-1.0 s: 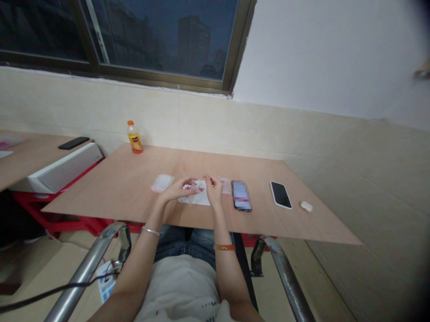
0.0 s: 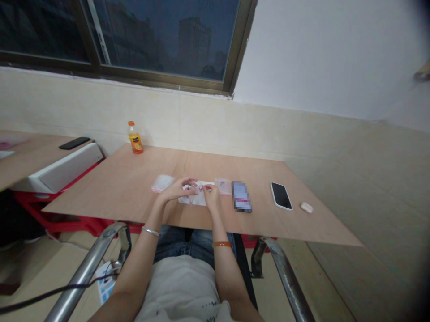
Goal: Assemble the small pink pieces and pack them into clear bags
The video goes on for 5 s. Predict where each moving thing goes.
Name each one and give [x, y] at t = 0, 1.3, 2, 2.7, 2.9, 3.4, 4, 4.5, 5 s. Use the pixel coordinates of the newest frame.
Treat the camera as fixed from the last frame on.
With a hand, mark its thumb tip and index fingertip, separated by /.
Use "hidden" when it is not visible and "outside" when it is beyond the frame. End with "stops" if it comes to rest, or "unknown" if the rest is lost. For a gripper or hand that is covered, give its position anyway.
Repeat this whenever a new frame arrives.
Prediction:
right hand: [204, 187]/[203, 187] [197, 191]/[198, 193] [207, 181]/[207, 182] [200, 184]/[198, 185] [203, 182]/[202, 182] [207, 191]/[205, 186] [204, 191]/[202, 188] [204, 191]/[202, 188] [206, 181]/[207, 176]

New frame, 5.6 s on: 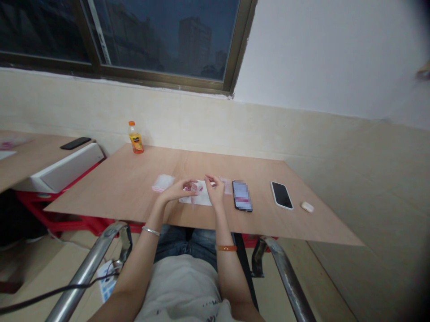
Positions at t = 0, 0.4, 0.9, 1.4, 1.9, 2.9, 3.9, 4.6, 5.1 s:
right hand: [207, 180]/[206, 177] [204, 192]/[201, 184] [201, 192]/[199, 188] [204, 191]/[202, 189] [203, 181]/[205, 178] [200, 192]/[199, 189] [201, 188]/[198, 183] [202, 192]/[200, 188] [205, 191]/[201, 187]

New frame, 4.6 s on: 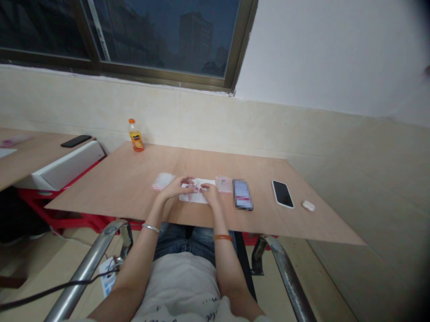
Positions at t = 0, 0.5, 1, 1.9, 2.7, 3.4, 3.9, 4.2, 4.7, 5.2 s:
small clear zip bag: [189, 185] [189, 184] [190, 185] [196, 180] stops
left hand: [195, 192]/[196, 180] [194, 190]/[194, 178] [196, 192]/[196, 180] [198, 186]/[194, 180] [194, 175]/[196, 176] [193, 175]/[194, 176] [196, 174]/[194, 175] stops
right hand: [202, 190]/[200, 186] [206, 189]/[202, 185] [207, 176]/[208, 172] [204, 177]/[202, 179] [209, 174]/[205, 175] [209, 172]/[207, 174] [205, 174]/[203, 174] [203, 175]/[201, 175] stops

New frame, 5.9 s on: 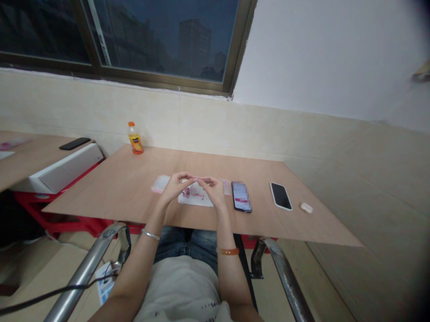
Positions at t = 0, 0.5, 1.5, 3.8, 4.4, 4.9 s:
small clear zip bag: [196, 182] [198, 183] [220, 186] [224, 187] stops
left hand: [197, 180]/[195, 181] [197, 180]/[196, 181] [213, 182]/[213, 183] unknown
right hand: [198, 181]/[198, 180] [201, 182]/[202, 183] [221, 181]/[221, 181] [196, 192]/[192, 194] [191, 186]/[190, 183] [195, 186]/[197, 185]

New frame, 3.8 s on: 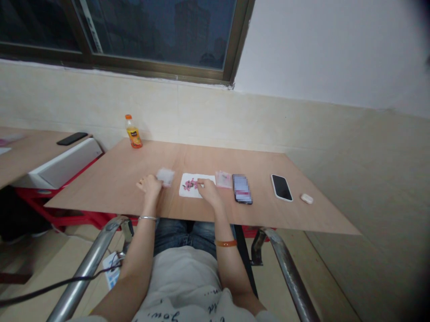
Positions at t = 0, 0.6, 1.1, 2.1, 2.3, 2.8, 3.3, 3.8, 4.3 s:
right hand: [197, 185]/[194, 187] [192, 180]/[191, 176] [196, 179]/[198, 178] [198, 184]/[196, 181] [197, 187]/[196, 181] [199, 189]/[197, 179] [206, 186]/[204, 182] [206, 192]/[202, 185] [204, 176]/[205, 170]

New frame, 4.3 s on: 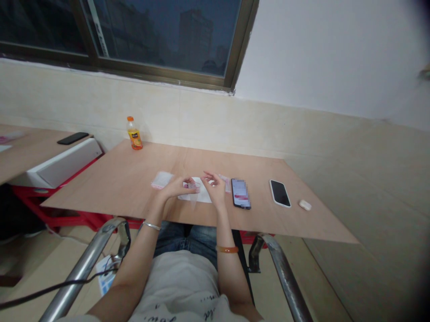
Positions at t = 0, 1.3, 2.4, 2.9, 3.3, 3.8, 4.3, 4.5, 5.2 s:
left hand: [198, 191]/[197, 186] [194, 185]/[193, 176] [194, 191]/[193, 183] stops
right hand: [203, 179]/[204, 173] [200, 190]/[199, 190] [199, 180]/[199, 181] [200, 187]/[198, 185] [197, 190]/[197, 188] [195, 190]/[192, 189] [201, 178]/[201, 176] [197, 179]/[196, 177] [199, 185]/[198, 184]

